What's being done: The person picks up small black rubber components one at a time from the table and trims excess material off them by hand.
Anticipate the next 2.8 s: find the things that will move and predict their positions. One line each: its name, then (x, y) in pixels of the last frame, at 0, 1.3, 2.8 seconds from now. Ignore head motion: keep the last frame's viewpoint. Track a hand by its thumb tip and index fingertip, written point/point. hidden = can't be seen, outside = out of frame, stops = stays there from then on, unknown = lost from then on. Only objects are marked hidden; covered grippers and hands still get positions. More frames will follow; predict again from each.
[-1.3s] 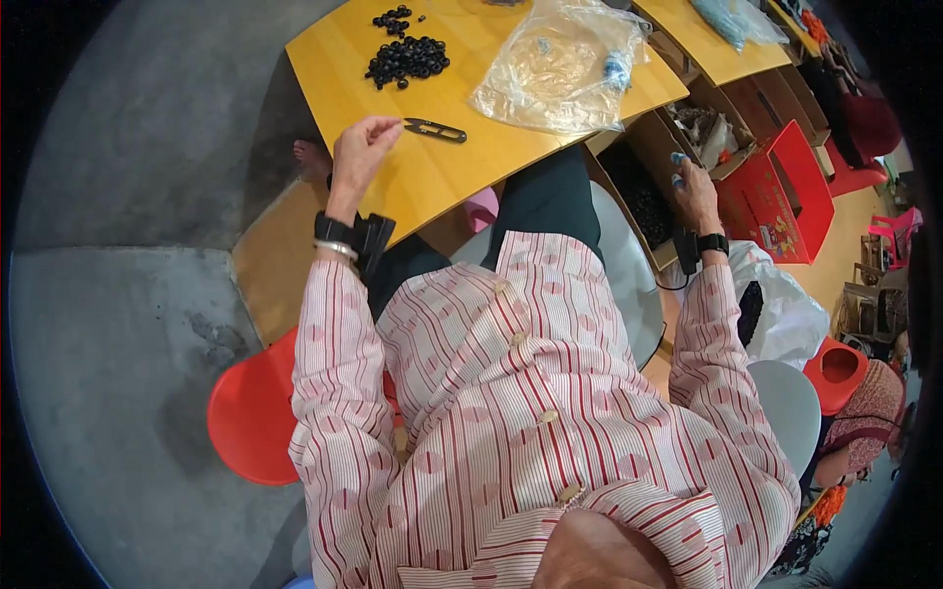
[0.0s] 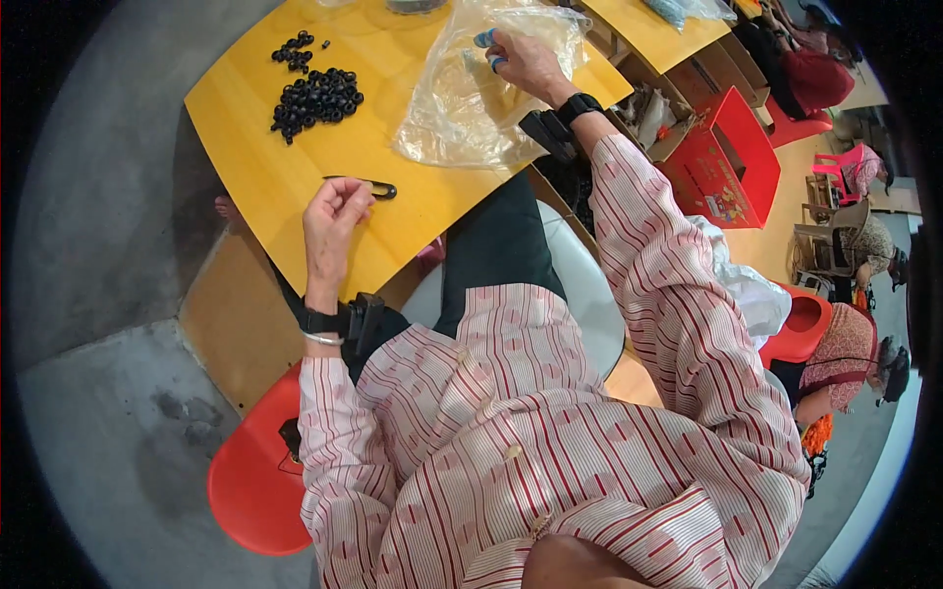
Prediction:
left hand: (364, 191)/(364, 189) (391, 214)/(400, 203) (339, 273)/(375, 252)
right hand: (496, 60)/(491, 47) (432, 187)/(408, 146) (445, 266)/(414, 214)

